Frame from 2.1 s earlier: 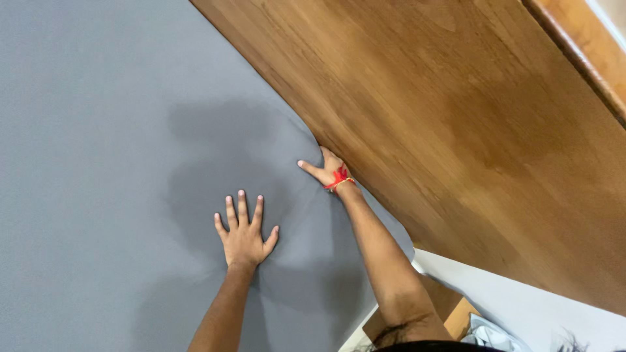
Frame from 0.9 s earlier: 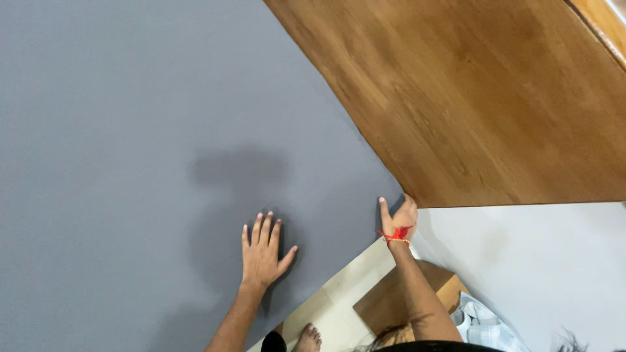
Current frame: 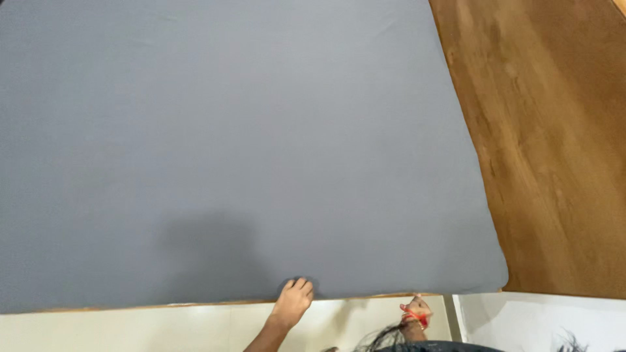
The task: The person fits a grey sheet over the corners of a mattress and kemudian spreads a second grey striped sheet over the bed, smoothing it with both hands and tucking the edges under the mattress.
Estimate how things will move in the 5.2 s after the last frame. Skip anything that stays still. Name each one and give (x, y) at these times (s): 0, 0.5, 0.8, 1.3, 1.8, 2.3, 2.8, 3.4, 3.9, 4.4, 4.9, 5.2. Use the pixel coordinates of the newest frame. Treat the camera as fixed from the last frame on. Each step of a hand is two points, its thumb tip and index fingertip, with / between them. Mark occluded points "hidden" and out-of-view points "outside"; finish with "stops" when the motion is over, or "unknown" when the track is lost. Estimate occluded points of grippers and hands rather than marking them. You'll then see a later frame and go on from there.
plain grey fitted sheet: (245, 142) (216, 124) (179, 129) (155, 131) (127, 132) (115, 102) (68, 108) (36, 94) (29, 87) (44, 91) (102, 132) (126, 123)
left hand: (305, 300)/(308, 296) (184, 287)/(177, 292) (123, 272)/(133, 285) (70, 276)/(82, 284) (34, 297)/(45, 304) outside/(7, 259) outside outside outside outside outside/(16, 255) (19, 284)/(30, 285)
right hand: (416, 278)/(419, 287) (263, 275)/(273, 250) (172, 278)/(175, 255) (114, 268)/(125, 241) (87, 277)/(98, 259) (64, 251)/(76, 217) outside/(17, 216) outside outside outside (40, 254)/(46, 226) (59, 255)/(66, 249)

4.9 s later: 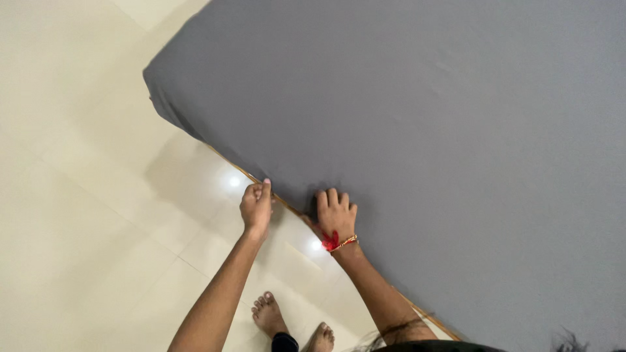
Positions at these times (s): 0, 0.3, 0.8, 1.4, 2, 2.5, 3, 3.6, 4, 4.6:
plain grey fitted sheet: (421, 147) (448, 156) (455, 177) (514, 165) (475, 90) stops
left hand: (264, 181)/(267, 188) (248, 210)/(252, 215) (358, 270)/(364, 266) (410, 284)/(432, 267) (460, 333)/(461, 328) (394, 266)/(387, 252) (250, 233)/(242, 227) (153, 145)/(144, 145) (106, 70)/(101, 77) outside
right hand: (300, 218)/(318, 195) (307, 226)/(314, 223) (386, 288)/(387, 283) (464, 325)/(468, 324) (494, 306)/(476, 295) (465, 206)/(447, 205) (370, 151)/(363, 159) (278, 59)/(277, 62) outside outside

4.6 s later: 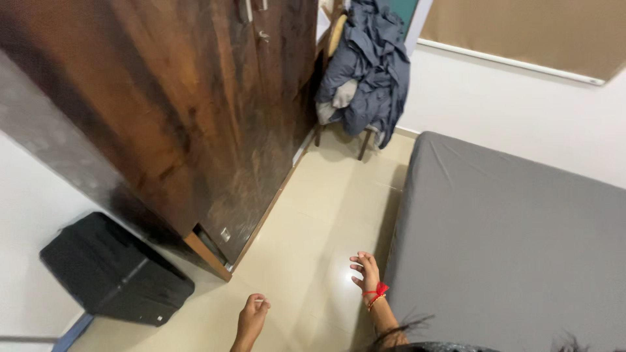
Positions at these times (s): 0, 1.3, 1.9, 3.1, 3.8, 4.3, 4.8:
blue-grey striped sheet: (375, 54) (375, 54) (375, 54) (349, 83) (367, 111) (347, 161) (345, 179)
left hand: (270, 299)/(264, 295) (309, 119)/(303, 117) (310, 53)/(297, 45) (362, 10)/(361, 12) (317, 32)/(327, 5) (332, 64)/(339, 62) (390, 60)/(399, 59)
right hand: (360, 254)/(358, 253) (363, 130)/(376, 124) (350, 75)/(375, 63) (354, 55)/(359, 50) (368, 12)/(376, 14) (349, 54)/(359, 64) (352, 97)/(361, 107)

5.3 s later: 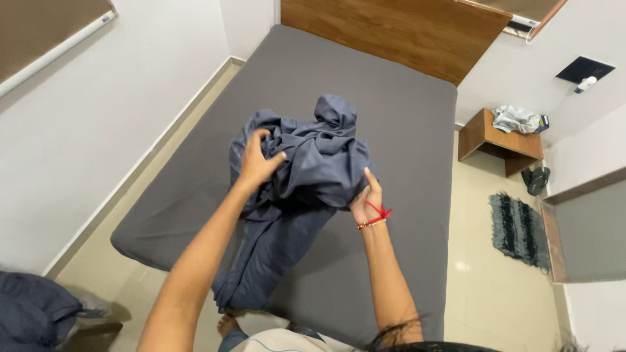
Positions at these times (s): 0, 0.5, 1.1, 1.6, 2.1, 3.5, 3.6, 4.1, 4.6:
blue-grey striped sheet: (298, 176) (291, 174) (309, 168) (336, 118) (312, 151) (292, 89) (293, 96) (306, 117) (301, 126)
left hand: (283, 156)/(266, 133) (305, 190)/(306, 185) (272, 121)/(281, 120) (268, 104)/(275, 107) (258, 144)/(255, 146) (254, 72)/(244, 68) (246, 73)/(241, 75) (258, 83)/(269, 83) (272, 50)/(276, 50)
right hand: (366, 168)/(354, 162) (329, 191)/(331, 179) (325, 196)/(323, 203) (393, 65)/(409, 70) (373, 148)/(406, 145) (407, 77)/(400, 58) (405, 96)/(405, 72) (295, 177)/(310, 162) (291, 151)/(288, 154)

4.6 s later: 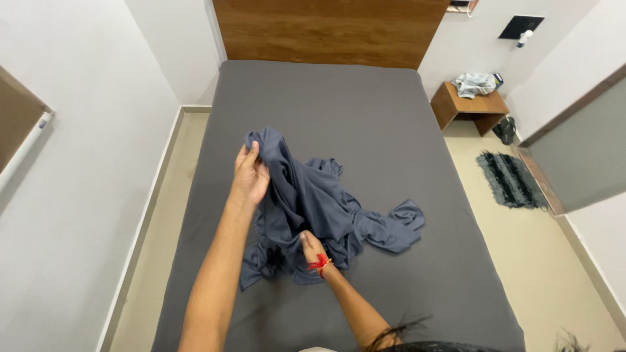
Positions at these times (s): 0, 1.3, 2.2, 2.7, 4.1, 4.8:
blue-grey striped sheet: (308, 210) (321, 221) (327, 212) (320, 211) (329, 211) (329, 216)
left hand: (256, 147)/(259, 141) (274, 183)/(278, 182) (300, 208)/(267, 177) (297, 232)/(297, 223) (258, 225)/(258, 216) (298, 231)/(303, 221)
right hand: (301, 233)/(297, 236) (307, 257)/(305, 251) (325, 237)/(318, 232) (346, 221)/(339, 217) (446, 226)/(444, 223) (358, 235)/(356, 225)

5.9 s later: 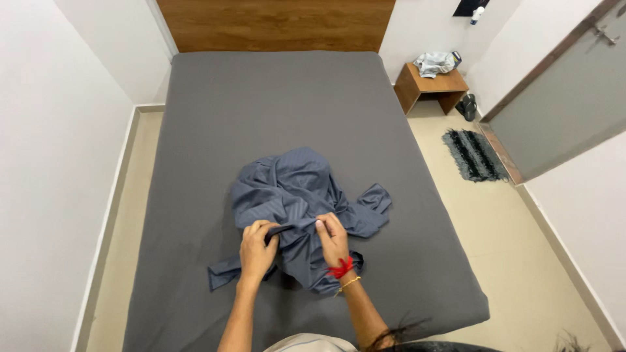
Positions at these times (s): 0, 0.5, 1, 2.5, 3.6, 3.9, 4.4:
blue-grey striped sheet: (295, 210) (278, 215) (284, 216) (304, 225) (302, 237) (299, 231) (291, 241)
left hand: (276, 234)/(276, 225) (288, 240)/(284, 236) (243, 219)/(246, 214) (268, 217)/(272, 211) (279, 240)/(279, 229) (228, 227)/(229, 223) (177, 223)/(164, 226)
right hand: (316, 222)/(314, 225) (296, 241)/(297, 234) (339, 216)/(336, 211) (340, 230)/(348, 238) (331, 242)/(328, 229) (380, 226)/(375, 219) (403, 216)/(396, 216)

